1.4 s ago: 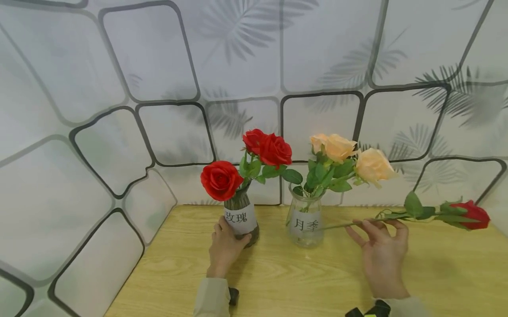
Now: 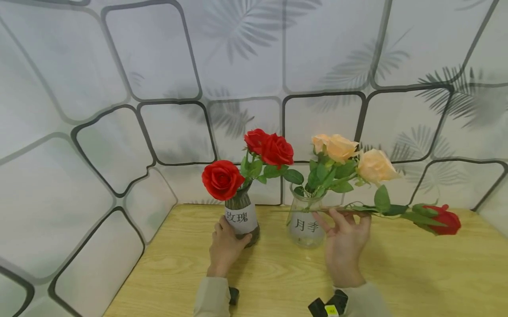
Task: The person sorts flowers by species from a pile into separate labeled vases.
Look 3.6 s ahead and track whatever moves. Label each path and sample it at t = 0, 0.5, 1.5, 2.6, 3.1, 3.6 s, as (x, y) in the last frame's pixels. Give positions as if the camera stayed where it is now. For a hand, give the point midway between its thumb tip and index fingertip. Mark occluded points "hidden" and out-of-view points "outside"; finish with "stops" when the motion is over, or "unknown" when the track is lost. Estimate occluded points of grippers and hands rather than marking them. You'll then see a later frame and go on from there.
dark red rose with long leafy stem: (395, 210) (380, 211) (355, 203) (313, 184) (307, 168) hidden
right hand: (339, 201) (325, 199) (299, 192) (270, 182) (268, 177) unknown

